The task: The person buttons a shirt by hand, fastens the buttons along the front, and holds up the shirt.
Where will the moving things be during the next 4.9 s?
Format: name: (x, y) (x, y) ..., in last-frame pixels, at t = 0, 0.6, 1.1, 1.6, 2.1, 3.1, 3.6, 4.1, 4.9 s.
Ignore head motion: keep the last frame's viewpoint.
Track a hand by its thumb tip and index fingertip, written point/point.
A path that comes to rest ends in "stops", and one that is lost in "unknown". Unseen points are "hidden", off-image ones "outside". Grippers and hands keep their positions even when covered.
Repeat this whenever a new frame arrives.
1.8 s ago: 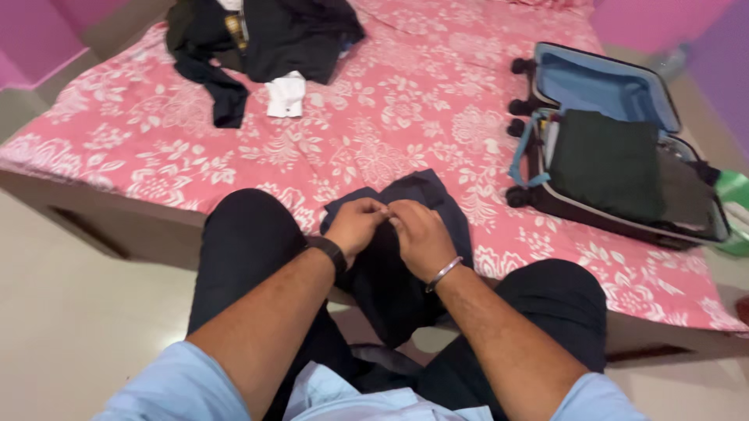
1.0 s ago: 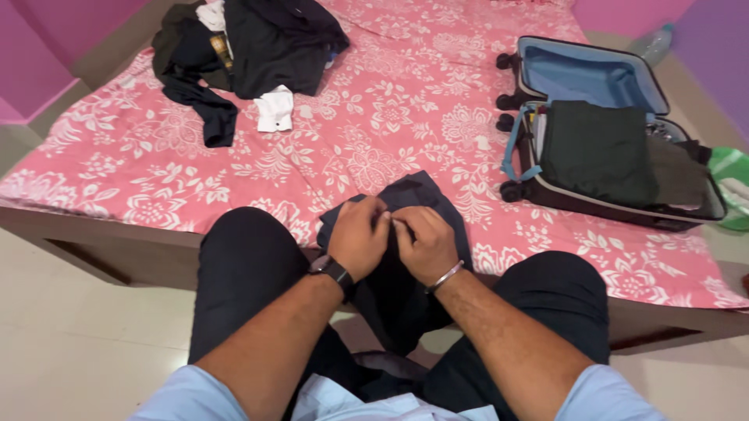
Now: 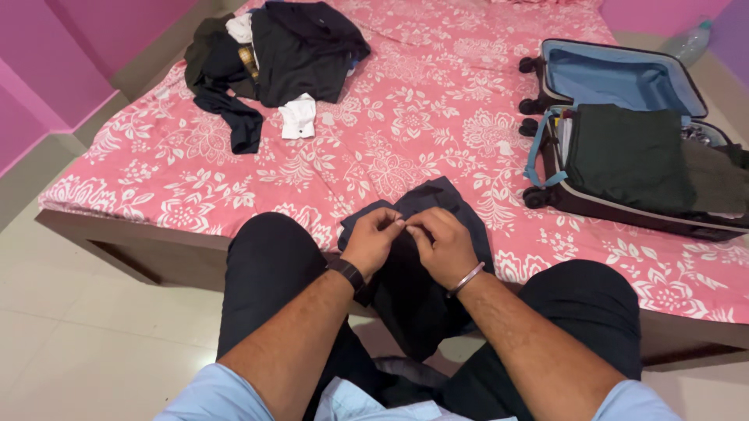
dark navy shirt: (410, 262) (414, 257) (417, 257) (421, 253) (416, 244) (414, 221) stops
left hand: (403, 219)/(405, 221) (406, 227)/(410, 223) (411, 224)/(409, 222) (423, 240)/(408, 240) (403, 171)/(394, 168) (407, 221)/(411, 222) (405, 223)/(408, 221) (409, 227)/(408, 222) (407, 231)/(407, 226)
right hand: (412, 228)/(412, 222) (419, 232)/(418, 227) (422, 224)/(423, 218) (437, 232)/(434, 218) (464, 175)/(462, 160) (418, 232)/(416, 222) stops

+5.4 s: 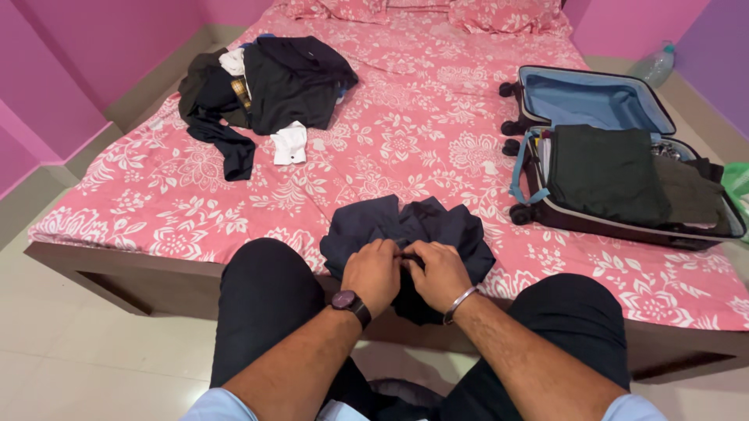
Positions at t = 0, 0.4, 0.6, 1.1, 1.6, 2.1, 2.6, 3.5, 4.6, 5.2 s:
dark navy shirt: (406, 248) (406, 246) (407, 247) (406, 248) (404, 252) (405, 264) (406, 265) (406, 270) (398, 268) (395, 269)
right hand: (408, 262)/(408, 254) (407, 261)/(408, 254) (407, 259)/(410, 253) (408, 259)/(408, 251) (408, 256)/(410, 250) (432, 236)/(431, 228) (443, 228)/(444, 221) (424, 235)/(433, 214) (401, 260)/(398, 252) (407, 261)/(396, 252)

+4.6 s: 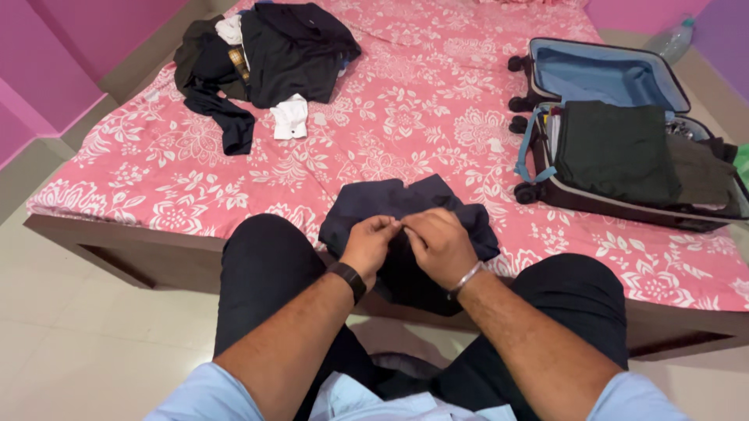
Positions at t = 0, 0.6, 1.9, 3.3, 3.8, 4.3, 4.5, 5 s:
left hand: (398, 222)/(402, 222) (396, 220)/(399, 219) (397, 233)/(401, 228) (399, 230)/(401, 225) (397, 235)/(399, 231) (402, 240)/(398, 236) (400, 245)/(398, 239) (381, 219)/(385, 222)
right hand: (408, 229)/(406, 221) (414, 230)/(403, 221) (408, 241)/(404, 207) (411, 235)/(413, 231) (411, 234)/(415, 230) (428, 218)/(431, 209) (437, 208)/(441, 201) (392, 247)/(386, 230)

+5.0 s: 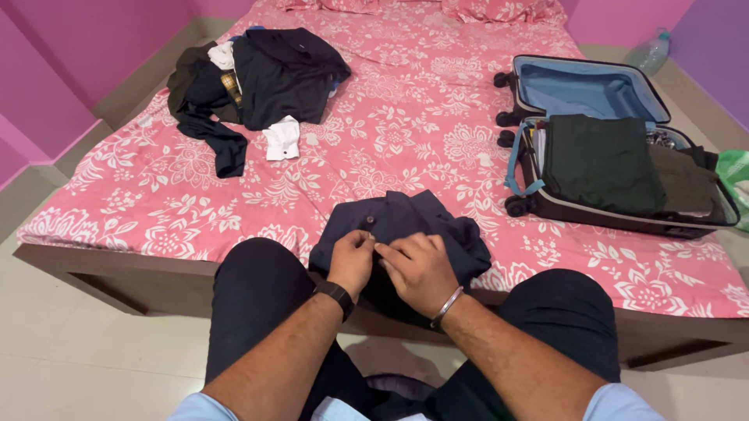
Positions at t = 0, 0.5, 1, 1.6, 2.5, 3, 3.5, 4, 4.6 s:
dark navy shirt: (398, 246) (396, 251) (396, 252) (397, 257) (399, 253) (402, 260) (417, 204) (403, 243) (402, 239)
left hand: (374, 237)/(378, 241) (387, 240)/(392, 244) (391, 244)/(394, 241) (388, 252)/(392, 248) (389, 253)/(394, 242) (388, 257)/(388, 249) (403, 117)/(391, 107) (396, 230)/(400, 235) (394, 231)/(396, 233)
right hand: (384, 265)/(377, 249) (398, 252)/(396, 245) (401, 249)/(402, 239) (402, 258)/(401, 230) (402, 249)/(406, 248) (426, 229)/(429, 225) (468, 63)/(472, 56) (407, 239)/(404, 224) (407, 237)/(408, 228)

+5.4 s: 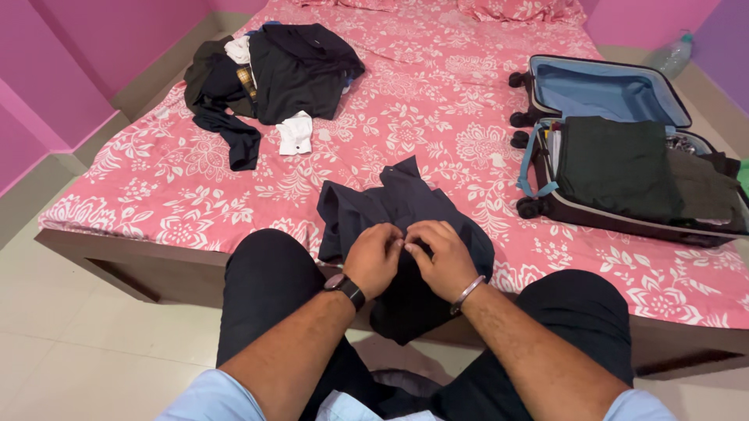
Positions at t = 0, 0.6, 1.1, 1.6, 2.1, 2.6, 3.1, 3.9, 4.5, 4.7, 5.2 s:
right hand: (408, 246)/(410, 239) (407, 250)/(406, 242) (406, 249)/(408, 242) (409, 246)/(409, 241) (429, 229)/(430, 226) (403, 243)/(404, 235) (403, 248)/(401, 238) (405, 248)/(405, 239) (408, 248)/(401, 222) (406, 249)/(403, 237) (405, 245)/(409, 239)

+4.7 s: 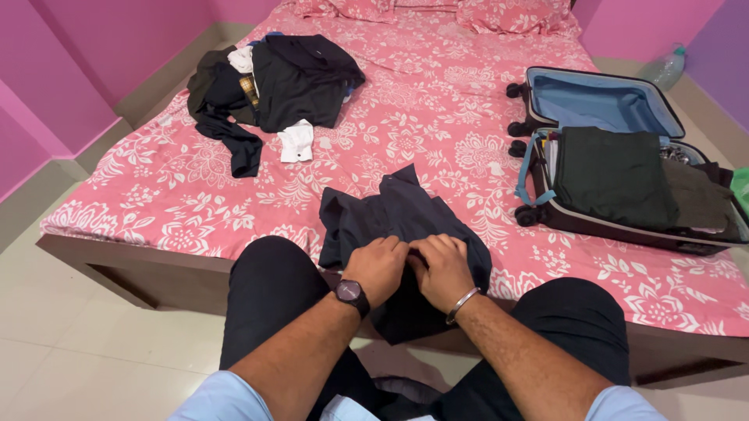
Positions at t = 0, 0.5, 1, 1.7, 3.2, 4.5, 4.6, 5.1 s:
dark navy shirt: (405, 246) (404, 244) (402, 245) (418, 267) (504, 78) outside outside (435, 102)
left hand: (399, 260)/(402, 255) (403, 249)/(404, 248) (403, 248)/(403, 245) (493, 359)/(497, 350) outside outside outside outside
right hand: (412, 259)/(409, 248) (411, 255)/(415, 250) (411, 250)/(415, 232) (513, 253)/(495, 253) outside unknown

